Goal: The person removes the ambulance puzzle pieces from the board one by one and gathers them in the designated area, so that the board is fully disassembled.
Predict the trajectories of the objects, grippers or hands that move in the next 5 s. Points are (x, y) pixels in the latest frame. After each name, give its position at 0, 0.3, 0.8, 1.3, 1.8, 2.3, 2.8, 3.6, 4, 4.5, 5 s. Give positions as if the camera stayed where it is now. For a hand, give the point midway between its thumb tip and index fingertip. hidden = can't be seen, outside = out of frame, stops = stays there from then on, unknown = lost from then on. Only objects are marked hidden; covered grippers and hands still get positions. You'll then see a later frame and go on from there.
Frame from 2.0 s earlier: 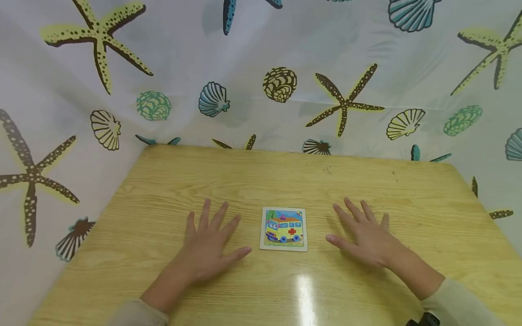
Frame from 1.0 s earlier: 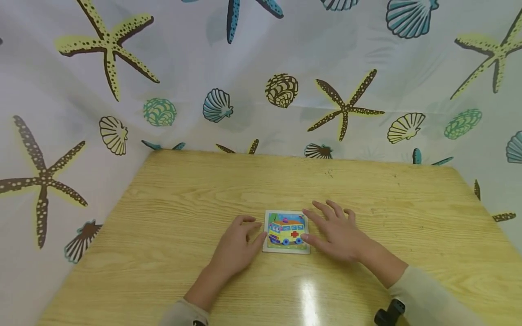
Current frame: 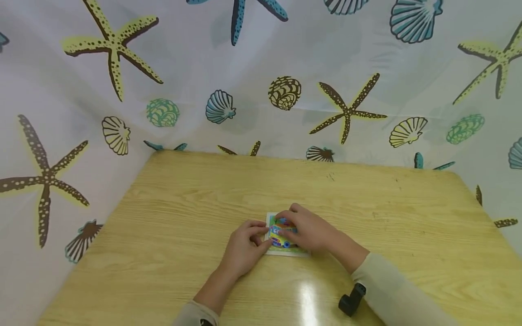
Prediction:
green corner puzzle piece: (274, 220) (276, 220) (276, 219) (275, 220) (277, 219) (280, 220) (296, 218) (318, 220) (318, 222) hidden hidden
right hand: (262, 219) (259, 218) (258, 217) (256, 216) (258, 215) (264, 212) (281, 210) (300, 214) (299, 216) (291, 213) (271, 216)

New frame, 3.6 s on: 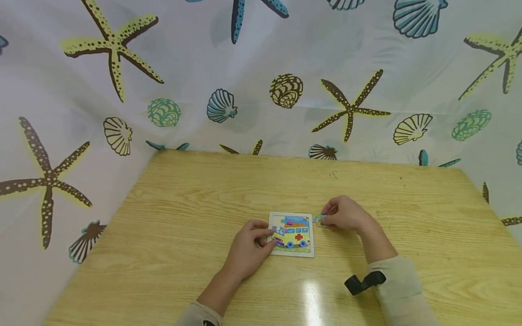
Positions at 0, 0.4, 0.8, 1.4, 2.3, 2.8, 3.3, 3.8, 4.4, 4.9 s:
blue puzzle piece with pink siren: (290, 221) (290, 221) (290, 221) (290, 221) (291, 219) (291, 218) (303, 219) (316, 217) (330, 215) (343, 218)
right hand: (302, 213) (302, 215) (294, 212) (273, 215) (269, 218) (270, 215) (283, 211) (295, 211) (309, 208) (321, 212)

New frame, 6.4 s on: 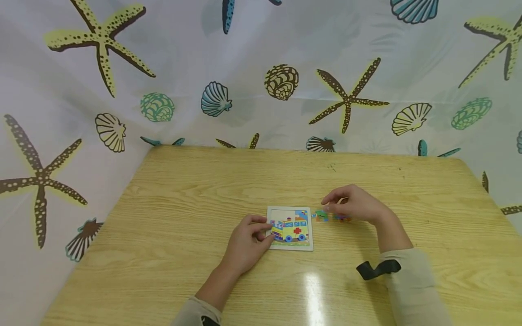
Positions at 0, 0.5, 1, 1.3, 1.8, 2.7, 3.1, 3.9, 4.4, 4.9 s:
blue corner puzzle piece with orange stripe: (301, 215) (301, 215) (301, 215) (302, 216) (302, 215) (305, 213) (326, 205) (346, 202) (359, 206) (365, 213)
right hand: (304, 201) (294, 205) (284, 212) (281, 215) (280, 217) (288, 207) (304, 200) (324, 196) (334, 201) (339, 205)

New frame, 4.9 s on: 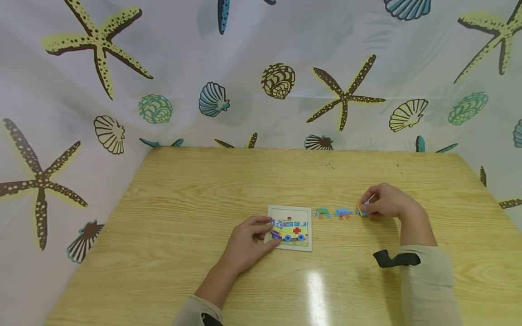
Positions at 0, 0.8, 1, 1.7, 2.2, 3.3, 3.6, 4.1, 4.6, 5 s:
right hand: (337, 203) (328, 203) (320, 200) (300, 201) (288, 205) (266, 219) stops

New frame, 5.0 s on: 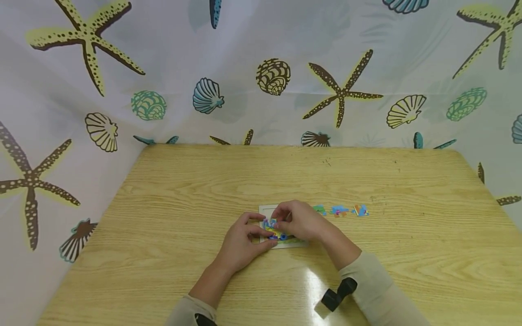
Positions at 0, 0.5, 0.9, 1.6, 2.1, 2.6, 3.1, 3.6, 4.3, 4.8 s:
puzzle piece with ambulance windshield: (271, 224) (271, 224) (274, 223) (298, 218) (313, 220) (316, 227) stops
right hand: (259, 218) (259, 217) (262, 214) (284, 210) (296, 213) (301, 218) (303, 218) (301, 214) (285, 211) (272, 216)

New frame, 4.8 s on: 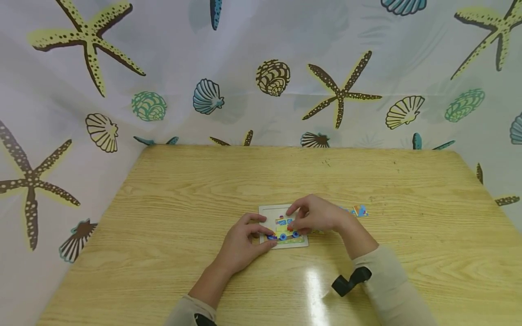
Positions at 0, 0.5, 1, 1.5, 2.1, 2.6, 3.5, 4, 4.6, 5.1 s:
yellow puzzle piece with side window: (282, 225) (282, 224) (282, 225) (282, 224) (288, 222) (313, 216) (338, 219) (338, 222) (340, 226) (340, 226)
right hand: (271, 216) (265, 219) (266, 220) (267, 217) (272, 211) (298, 209) (320, 213) (319, 216) (310, 211) (289, 212)

